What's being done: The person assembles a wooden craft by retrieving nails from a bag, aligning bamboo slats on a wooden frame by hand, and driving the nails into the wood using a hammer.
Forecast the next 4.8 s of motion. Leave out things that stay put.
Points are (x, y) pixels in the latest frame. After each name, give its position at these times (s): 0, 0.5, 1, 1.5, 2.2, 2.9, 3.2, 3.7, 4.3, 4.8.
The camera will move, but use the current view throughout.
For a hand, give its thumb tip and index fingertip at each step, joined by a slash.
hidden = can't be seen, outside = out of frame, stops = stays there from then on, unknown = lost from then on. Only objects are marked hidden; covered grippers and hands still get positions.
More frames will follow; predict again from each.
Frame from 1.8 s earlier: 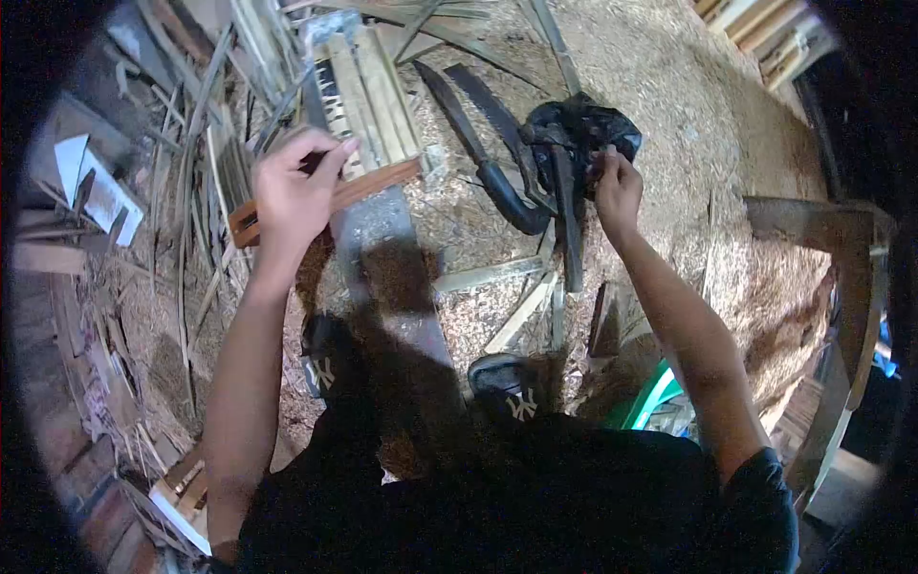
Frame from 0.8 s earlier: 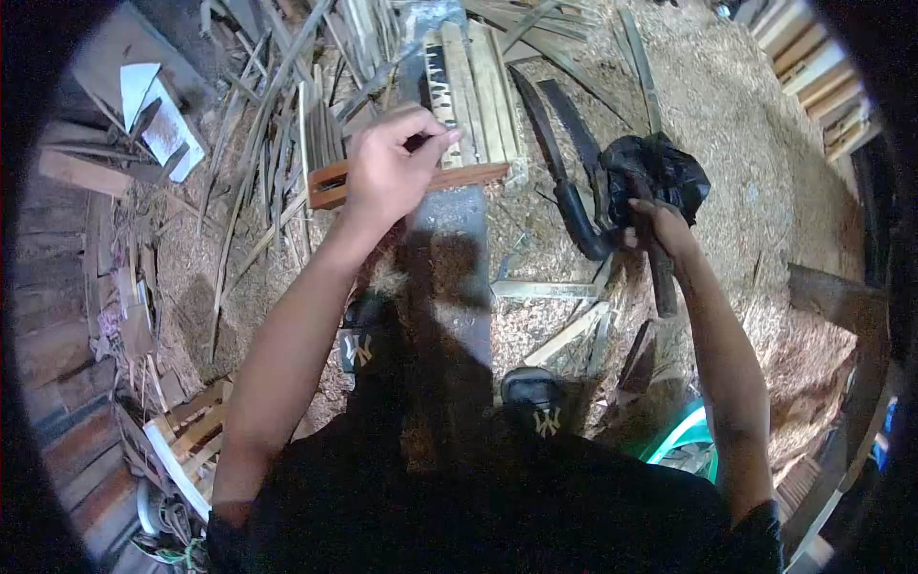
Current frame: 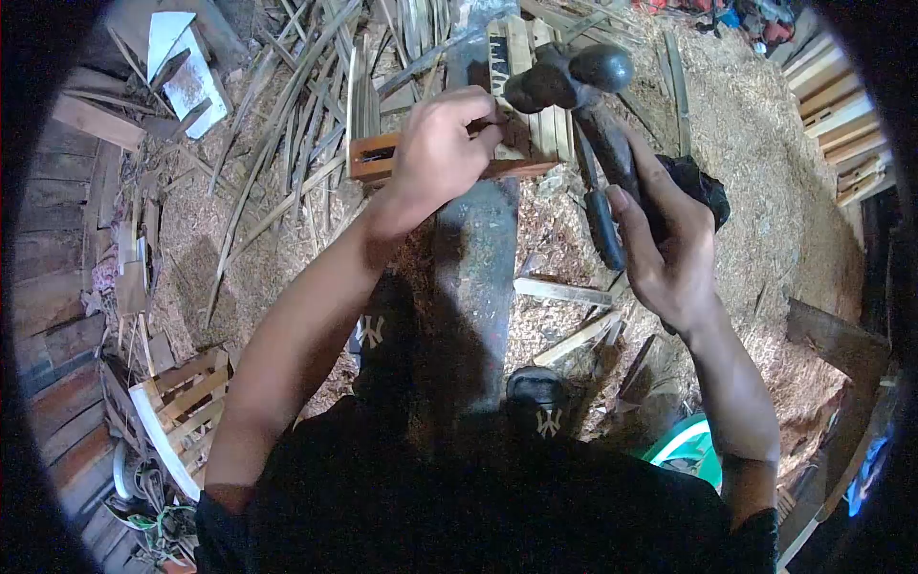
ball-peen hammer: (605, 143) (599, 138) (601, 138) (605, 143) (611, 144) (588, 143) (579, 149) (611, 132) (606, 136) (580, 158)
bamboo slat with black markings: (499, 77) (499, 75) (499, 74) (501, 81) (503, 86) (503, 74) (501, 72) (503, 99) (503, 101) (500, 75)
left hand: (488, 130)/(486, 123) (487, 128)/(493, 121) (491, 128)/(498, 119) (508, 129)/(491, 123) (508, 152)/(492, 122) (492, 135)/(487, 127) (487, 131)/(493, 119) (486, 140)/(492, 126) (489, 139)/(500, 123) (480, 132)/(495, 118)
right hand: (610, 191)/(616, 124) (608, 205)/(605, 144) (606, 183)/(609, 117) (613, 192)/(615, 134) (619, 192)/(626, 135) (604, 192)/(603, 130) (598, 200)/(598, 137) (610, 194)/(622, 121) (603, 199)/(615, 128) (595, 211)/(599, 143)

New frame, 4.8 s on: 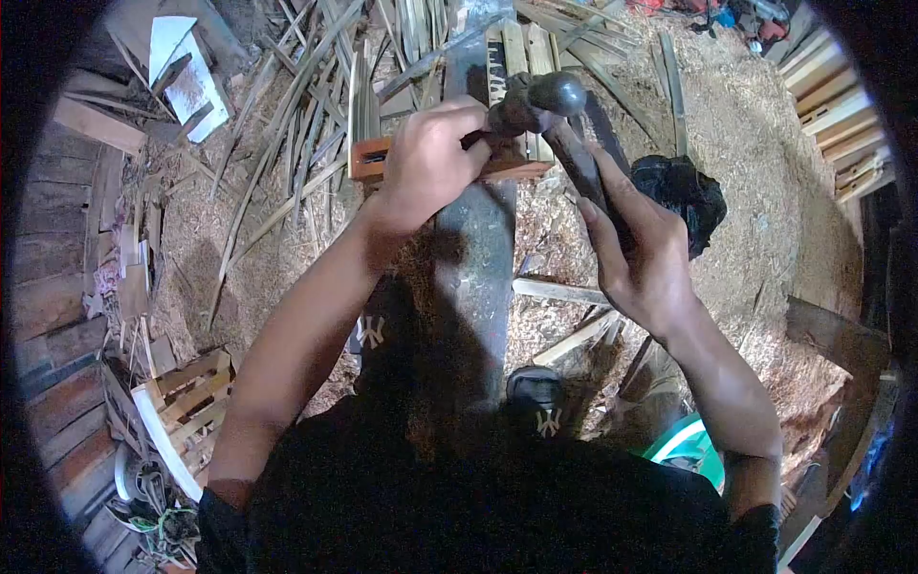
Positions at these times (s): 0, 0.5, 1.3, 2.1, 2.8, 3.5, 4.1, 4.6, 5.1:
ball-peen hammer: (574, 158) (585, 154) (588, 150) (606, 138) (611, 149) (602, 155) (583, 185) (578, 176) (583, 172)
left hand: (477, 135)/(492, 120) (486, 133)/(483, 124) (499, 151)/(489, 121) (489, 155)/(496, 127) (487, 155)/(494, 130) (487, 152)/(491, 128) (506, 152)/(508, 116) (493, 154)/(504, 109) (499, 155)/(505, 118)
right hand: (589, 210)/(592, 144) (597, 206)/(600, 144) (597, 202)/(603, 140) (610, 196)/(621, 121) (604, 207)/(618, 136) (605, 207)/(621, 141) (602, 223)/(609, 192) (573, 207)/(604, 176) (578, 196)/(609, 164)

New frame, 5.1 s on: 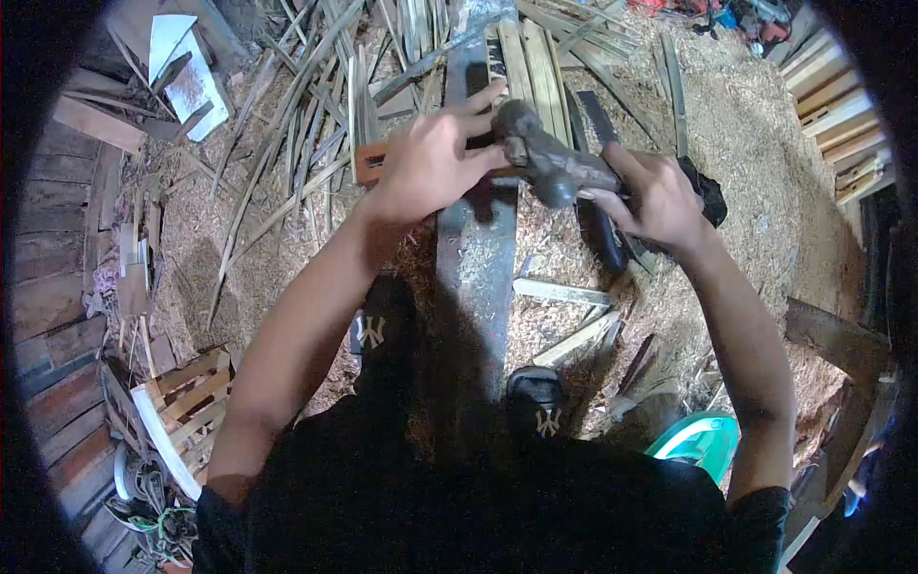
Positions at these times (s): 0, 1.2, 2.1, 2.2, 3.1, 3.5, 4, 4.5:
ball-peen hammer: (585, 174) (582, 180) (595, 163) (592, 166) (595, 157) stops
bamboo slat with black markings: (498, 75) (498, 77) (503, 113) (505, 111) (511, 107) stops
left hand: (500, 156)/(506, 118) (505, 160)/(510, 111) (526, 182)/(506, 136) (526, 179)/(514, 137) (516, 176)/(517, 129) stops
right hand: (580, 197)/(611, 165) (582, 208)/(606, 172) (584, 182)/(586, 182) (582, 190)/(586, 190) (582, 168)/(589, 184) (581, 167)/(586, 178) stops

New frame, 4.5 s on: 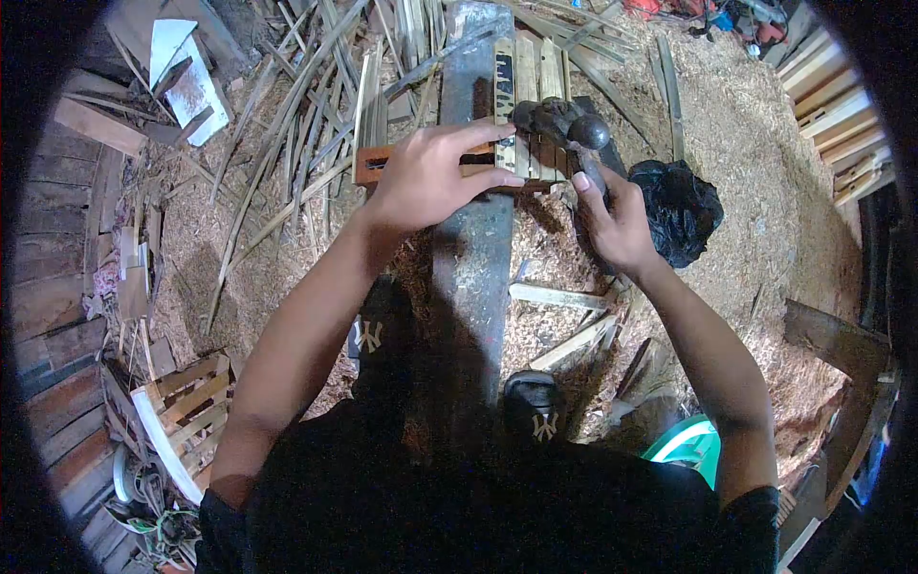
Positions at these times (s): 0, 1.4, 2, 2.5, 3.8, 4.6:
ball-peen hammer: (585, 162) (585, 164) (582, 163) (583, 163) (606, 154) (601, 159)
wooden frame with bamboo slats: (475, 168) (492, 182) stops
left hand: (510, 182)/(504, 132) (500, 153)/(498, 142) (504, 147)/(501, 135) (501, 149)/(501, 139) (493, 158)/(493, 143) (487, 162)/(492, 146)
right hand: (571, 177)/(578, 182) (570, 179)/(574, 184) (567, 178)/(571, 178) (566, 178)/(571, 180) (589, 182)/(589, 185) (586, 177)/(591, 174)

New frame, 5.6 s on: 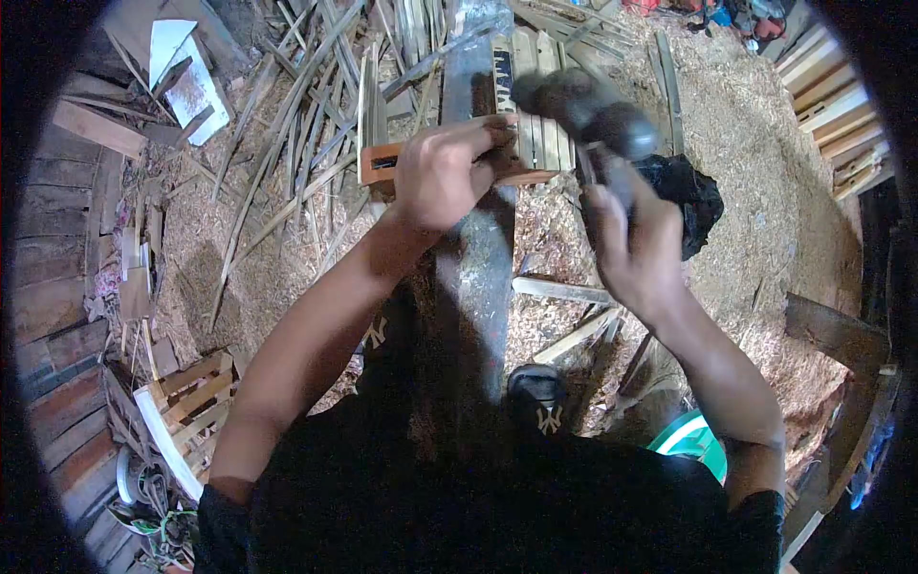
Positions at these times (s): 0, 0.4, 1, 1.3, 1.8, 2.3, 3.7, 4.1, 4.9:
ball-peen hammer: (601, 162) (575, 172) (595, 162) (593, 168) (602, 149) (596, 173) (585, 152) (584, 150) (589, 160)
wooden frame with bamboo slats: (501, 177) (503, 176) (483, 166) (481, 166) (484, 169) (485, 176) (492, 173) (484, 170) (484, 171)
left hand: (483, 159)/(504, 130) (493, 152)/(506, 127) (498, 162)/(500, 129) (508, 163)/(508, 109) (507, 176)/(496, 146) (517, 183)/(512, 144) (513, 175)/(514, 119) (514, 175)/(508, 123) (517, 174)/(504, 132)
right hand: (583, 185)/(597, 194) (570, 200)/(589, 201) (581, 187)/(596, 203) (581, 193)/(596, 208) (591, 170)/(601, 182) (580, 194)/(585, 215) (555, 171)/(569, 166) (554, 170)/(571, 166) (596, 202)/(597, 131)

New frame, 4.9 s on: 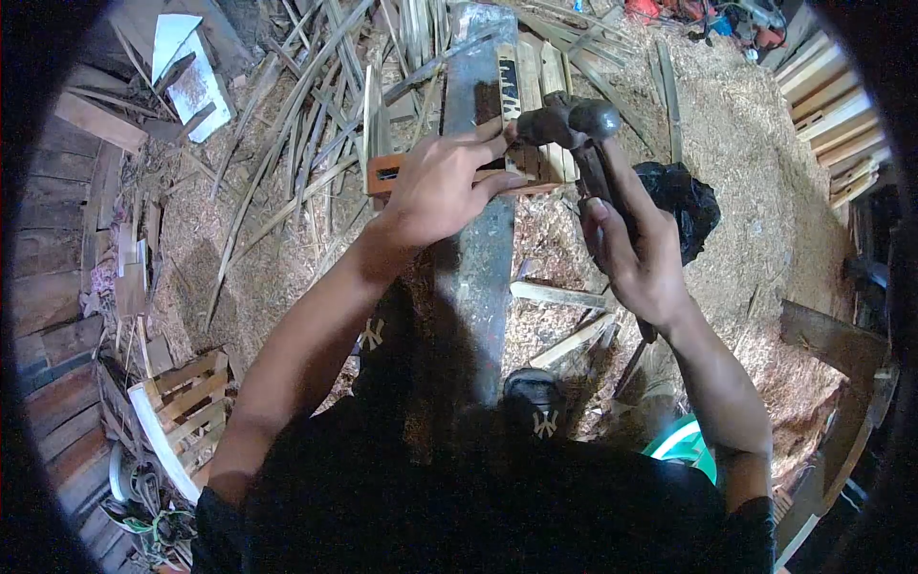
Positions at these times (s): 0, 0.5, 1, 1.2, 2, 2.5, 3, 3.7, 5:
ball-peen hammer: (591, 166) (581, 173) (604, 175) (585, 178) (601, 176) (573, 184) (595, 178) (615, 176) (590, 170)
bamboo slat with black markings: (511, 108) (511, 105) (510, 111) (511, 107) (509, 111) (512, 106) (509, 111) (512, 111) (511, 133)
left hand: (519, 179)/(507, 137) (497, 179)/(501, 156) (489, 185)/(491, 162) (497, 180)/(494, 157) (491, 187)/(490, 160) (499, 176)/(499, 155) (492, 186)/(488, 166) (502, 184)/(502, 118) (494, 185)/(493, 127)
right hand: (597, 208)/(600, 139) (592, 210)/(584, 144) (605, 215)/(611, 150) (594, 217)/(589, 151) (591, 224)/(596, 155) (580, 219)/(574, 158) (590, 221)/(598, 156) (624, 209)/(629, 146) (591, 213)/(595, 141)

